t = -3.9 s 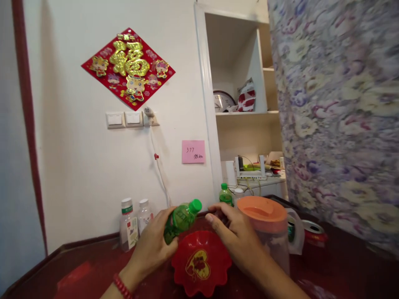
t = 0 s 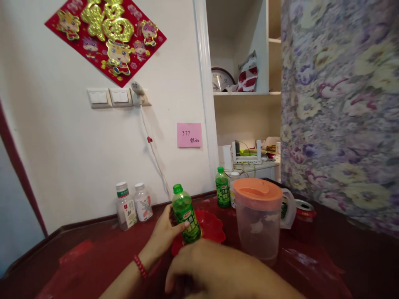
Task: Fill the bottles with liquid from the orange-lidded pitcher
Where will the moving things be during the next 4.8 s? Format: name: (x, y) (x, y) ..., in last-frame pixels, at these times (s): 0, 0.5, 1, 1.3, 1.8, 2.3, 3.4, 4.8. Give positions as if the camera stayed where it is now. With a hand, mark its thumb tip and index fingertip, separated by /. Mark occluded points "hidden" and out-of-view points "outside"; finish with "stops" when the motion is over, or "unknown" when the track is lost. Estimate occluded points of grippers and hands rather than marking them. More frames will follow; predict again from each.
green plastic tea bottle: (186, 216) (192, 217) (192, 220) (191, 219) (193, 221) stops
clear pitcher with orange lid: (258, 218) (258, 218) (258, 218) (258, 218) (243, 220) (230, 205) (220, 189) (210, 188)
left hand: (189, 219)/(182, 205) (194, 223)/(186, 205) (194, 224)/(187, 206) (195, 224)/(188, 206) (194, 228)/(188, 207) (192, 231)/(188, 208) (193, 233)/(189, 211) (193, 234)/(190, 214)

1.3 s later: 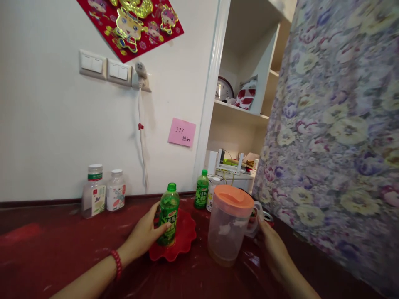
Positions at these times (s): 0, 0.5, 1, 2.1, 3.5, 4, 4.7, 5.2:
clear pitcher with orange lid: (229, 224) (219, 221) (214, 206) (211, 189) (205, 186) (205, 185) stops
left hand: (170, 221)/(166, 202) (168, 224)/(167, 203) (166, 228)/(167, 204) (167, 229)/(166, 208) stops
right hand: (257, 214)/(247, 217) (245, 205)/(242, 212) (232, 173)/(234, 183) (212, 153)/(219, 160) (201, 147)/(212, 156) (199, 147)/(211, 155) stops

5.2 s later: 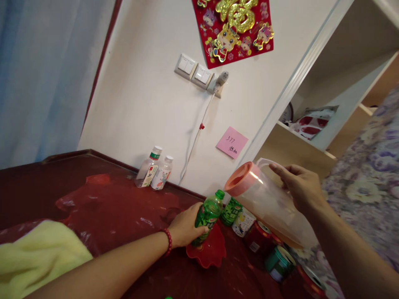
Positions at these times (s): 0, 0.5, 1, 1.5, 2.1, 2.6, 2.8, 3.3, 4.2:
right hand: (270, 164)/(278, 177) (269, 163)/(278, 176) (269, 162)/(279, 176) (269, 162)/(279, 175) (271, 161)/(280, 173) (271, 160)/(281, 173) (273, 160)/(283, 172) (273, 158)/(283, 172) (274, 157)/(284, 169)

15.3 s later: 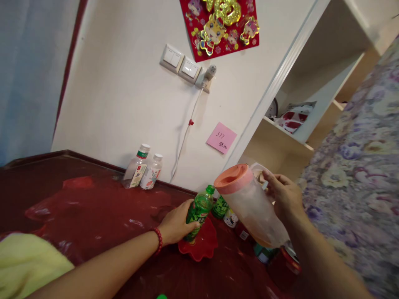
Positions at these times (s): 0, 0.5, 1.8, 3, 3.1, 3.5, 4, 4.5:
green bottle cap: (161, 297) (161, 297) (161, 297) (212, 188) stops
clear pitcher with orange lid: (251, 206) (246, 236) (254, 248) stops
right hand: (263, 171)/(267, 182) (284, 223)/(279, 233) outside/(175, 291) (212, 187)/(207, 183) (212, 188)/(207, 184) (214, 182)/(211, 179) (213, 184)/(209, 181) (212, 184)/(208, 181)

